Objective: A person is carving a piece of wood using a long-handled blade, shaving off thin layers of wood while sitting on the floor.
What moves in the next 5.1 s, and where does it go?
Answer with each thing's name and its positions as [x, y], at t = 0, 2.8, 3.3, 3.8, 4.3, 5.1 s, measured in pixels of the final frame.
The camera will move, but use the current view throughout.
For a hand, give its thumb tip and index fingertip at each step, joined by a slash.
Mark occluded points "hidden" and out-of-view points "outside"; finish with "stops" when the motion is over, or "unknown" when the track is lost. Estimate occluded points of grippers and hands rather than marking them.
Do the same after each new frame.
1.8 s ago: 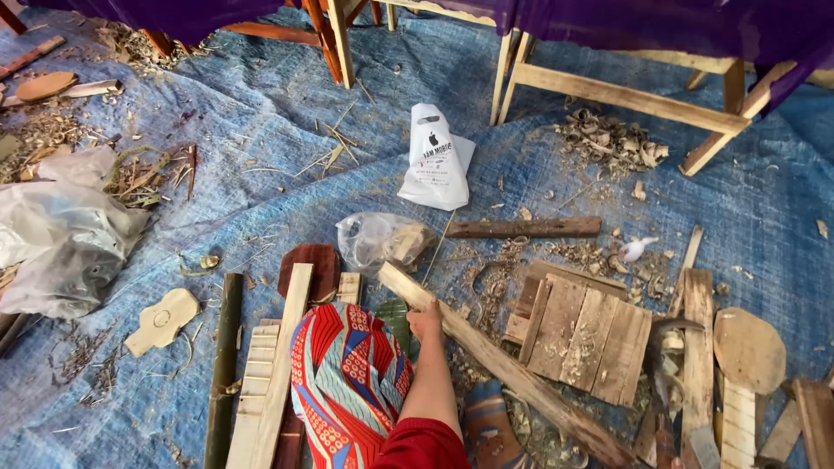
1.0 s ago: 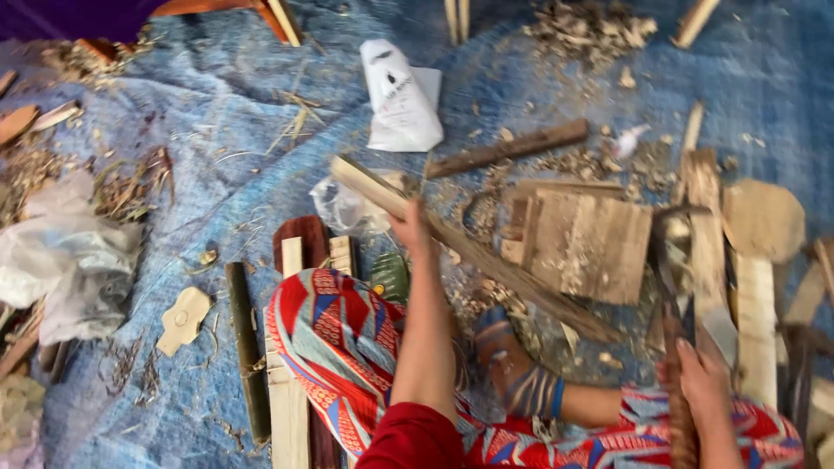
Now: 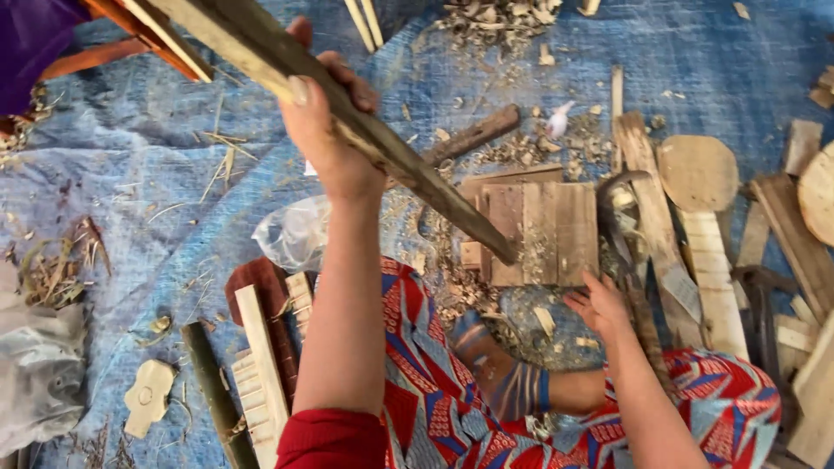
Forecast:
long rough wooden plank: [352, 124] [408, 124] [342, 72] [366, 84] [355, 81] [360, 91]
square slatted wooden board: [540, 234] [511, 250] [524, 207] [511, 199] stops
flat wooden base board: [474, 215] [474, 215] [527, 263] [519, 258] [517, 255] [530, 258]
left hand: [312, 82]/[297, 24] [335, 23]/outside [275, 43]/outside [279, 38]/[318, 10] [234, 34]/outside [236, 33]/outside
right hand: [584, 275]/[595, 275] [808, 371]/[817, 334] [571, 237]/[566, 236] [564, 236]/[565, 237] [556, 229]/[574, 243] [538, 221]/[549, 203]

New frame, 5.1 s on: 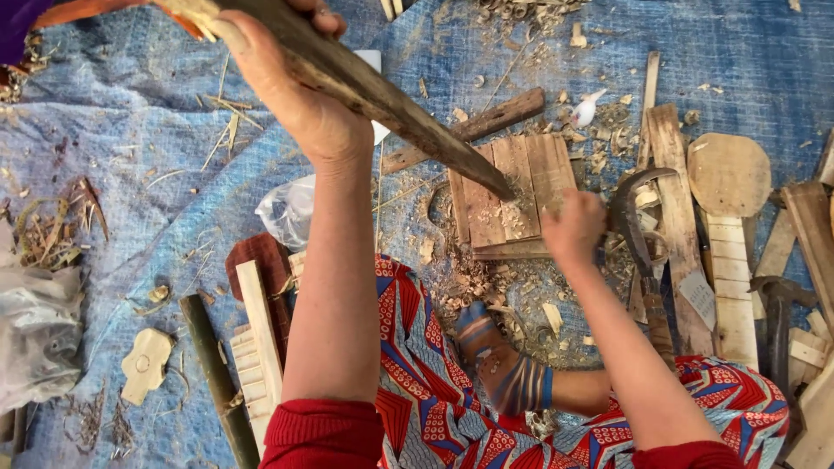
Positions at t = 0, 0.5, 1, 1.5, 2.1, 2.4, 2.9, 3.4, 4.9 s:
long rough wooden plank: [358, 89] [332, 81] [383, 80] [330, 42] [357, 65] [341, 60] [340, 54] [330, 85] [365, 119]
long-handled curved blade: [648, 280] [648, 280] [648, 280] [661, 299] [563, 284] [554, 281] [564, 284] [678, 284] [666, 290]
square slatted wooden board: [512, 191] [533, 188] [539, 196] [539, 196] [539, 196] [539, 196] [539, 196] [539, 196] [540, 212]
left hand: [234, 34]/outside [239, 49]/[285, 18] [304, 19]/outside outside [295, 14]/outside outside [327, 10]/outside [340, 49]/[300, 15] [310, 68]/[278, 33]
right hand: [544, 216]/[555, 198] [470, 228]/[466, 213] [594, 298]/[616, 276] [654, 320]/[656, 303] [547, 310]/[551, 305] [541, 307]/[547, 303] [547, 311]/[552, 302] [649, 312]/[674, 297] [579, 257]/[580, 255]

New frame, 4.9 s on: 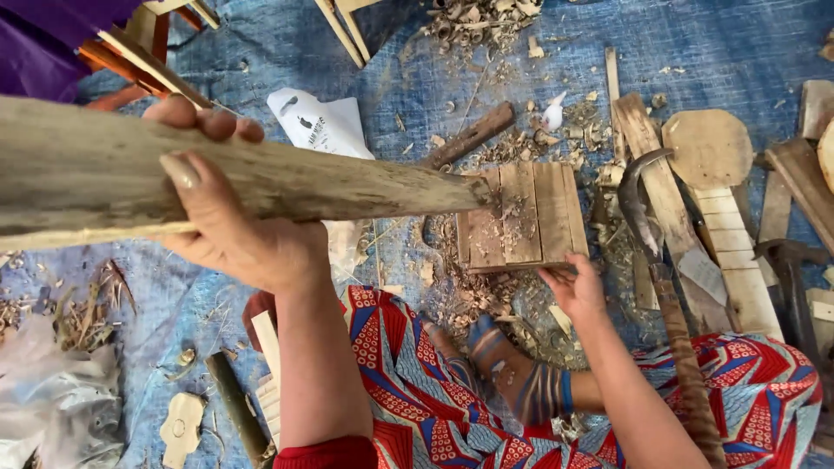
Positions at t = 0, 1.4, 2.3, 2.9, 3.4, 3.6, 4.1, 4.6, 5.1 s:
long rough wooden plank: [254, 180] [317, 127] [298, 124] [280, 119] [285, 99] [282, 99] [281, 106] [268, 110] [257, 126]
long-handled curved blade: [661, 276] [556, 279] [555, 274] [553, 272] [561, 274] [558, 277] [632, 286] stops
square slatted wooden board: [521, 216] [509, 225] [509, 225] [509, 225] [509, 225] [509, 225] [509, 225] [513, 227] [502, 206]
left hand: [182, 150]/[153, 125] [293, 91]/[298, 72] [288, 87]/[296, 80] [269, 83]/[252, 63] [302, 69]/[274, 43] [302, 74]/[277, 48] [300, 79]/[276, 57] [319, 88]/[282, 62] [271, 99]/[249, 87]
right hand: [568, 255]/[569, 253] [534, 297]/[542, 294] [537, 293]/[543, 296] [534, 292]/[543, 292] [540, 290]/[552, 291] [537, 292]/[547, 290] [604, 297]/[620, 303] [578, 259]/[587, 253] [570, 230]/[566, 232]

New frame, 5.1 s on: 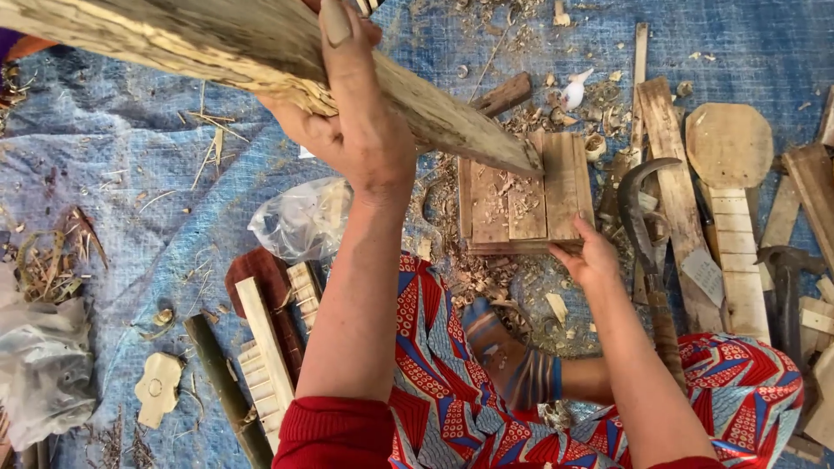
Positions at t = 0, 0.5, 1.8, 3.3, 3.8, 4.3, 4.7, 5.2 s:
long rough wooden plank: [313, 65] [309, 81] [333, 62] [306, 59] [281, 67] [299, 67] [295, 67] [306, 71]
long-handled curved blade: [654, 284] [654, 284] [557, 260] [662, 263] stops
square slatted wooden board: [525, 189] [530, 184] [530, 184] [530, 184] [526, 176] [536, 176] [531, 181] [523, 186]
left hand: [336, 31]/[308, 14] [324, 35]/[317, 15] [325, 17]/[341, 16] [346, 28]/[318, 0] [316, 40]/[301, 13] [305, 36]/[315, 18] [298, 33]/[308, 14] [289, 27]/[293, 9]
right hand: [582, 219]/[575, 221] [607, 260]/[639, 240] [537, 279]/[547, 282] [592, 227]/[614, 216] [583, 207]/[579, 204] [594, 218]/[593, 218] [585, 220]/[595, 219] [553, 199]/[577, 195]

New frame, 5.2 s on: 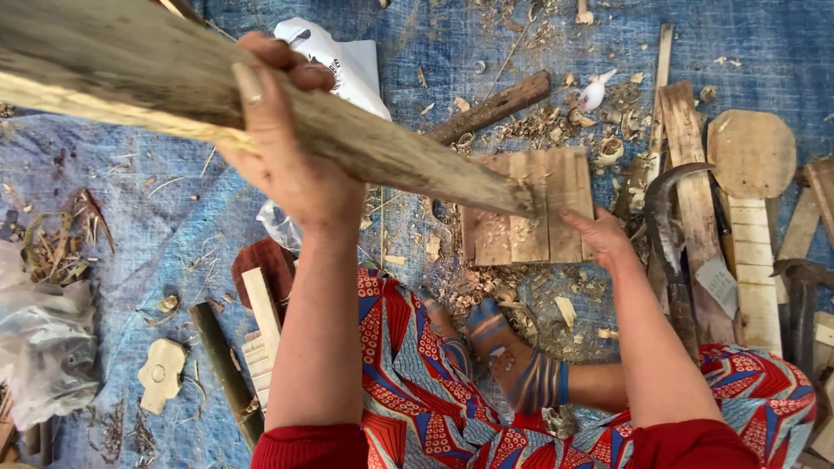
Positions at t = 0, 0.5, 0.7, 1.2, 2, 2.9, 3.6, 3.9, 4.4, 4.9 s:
long rough wooden plank: [280, 115] [310, 117] [315, 109] [332, 105] [317, 104] [290, 75] [303, 80] [284, 76] [280, 78] [273, 65]
long-handled curved blade: [678, 280] [678, 280] [678, 280] [678, 280] [678, 280] [557, 252] [548, 248] [544, 252] [550, 260] [551, 252]
left hand: [259, 73]/[265, 50] [263, 71]/[278, 58] [265, 67]/[281, 50] [286, 61]/[300, 48] [274, 66]/[288, 52] [255, 23]/[294, 31] [256, 29]/[286, 26] [261, 31]/[287, 39] [274, 26]/[283, 18] [271, 24]/[279, 19]
right hand: [564, 213]/[592, 207] [574, 210]/[592, 201] [645, 274]/[672, 259] [555, 261]/[581, 254] [590, 241]/[610, 233] [535, 266]/[541, 261] [519, 262]/[529, 260] [522, 266]/[530, 243] [536, 273]/[546, 272] [535, 274]/[544, 273]

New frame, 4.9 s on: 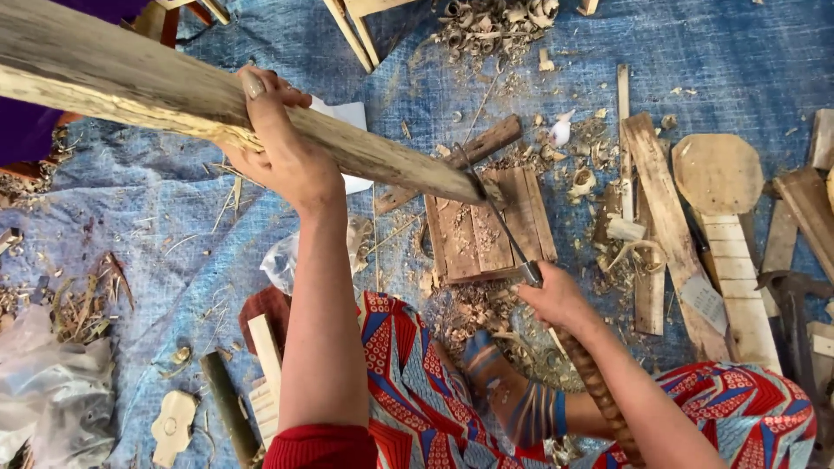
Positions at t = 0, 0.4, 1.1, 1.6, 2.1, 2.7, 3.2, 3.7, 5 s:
long rough wooden plank: [261, 120] [253, 128] [266, 124] [263, 125] [255, 123] [249, 128] [241, 123] [243, 120] [240, 127]
left hand: [258, 91]/[265, 87] [260, 96]/[252, 82] [256, 93]/[262, 80] [257, 96]/[258, 79] [260, 97]/[254, 79] [259, 99]/[258, 84] [256, 102]/[246, 85] [256, 99]/[249, 84] [250, 99]/[242, 83]
right hand: [518, 296]/[527, 295] [531, 294]/[538, 292] [522, 288]/[535, 286] [521, 292]/[532, 290] [520, 291]/[532, 291] [534, 288]/[540, 287] [518, 289]/[531, 288] stops

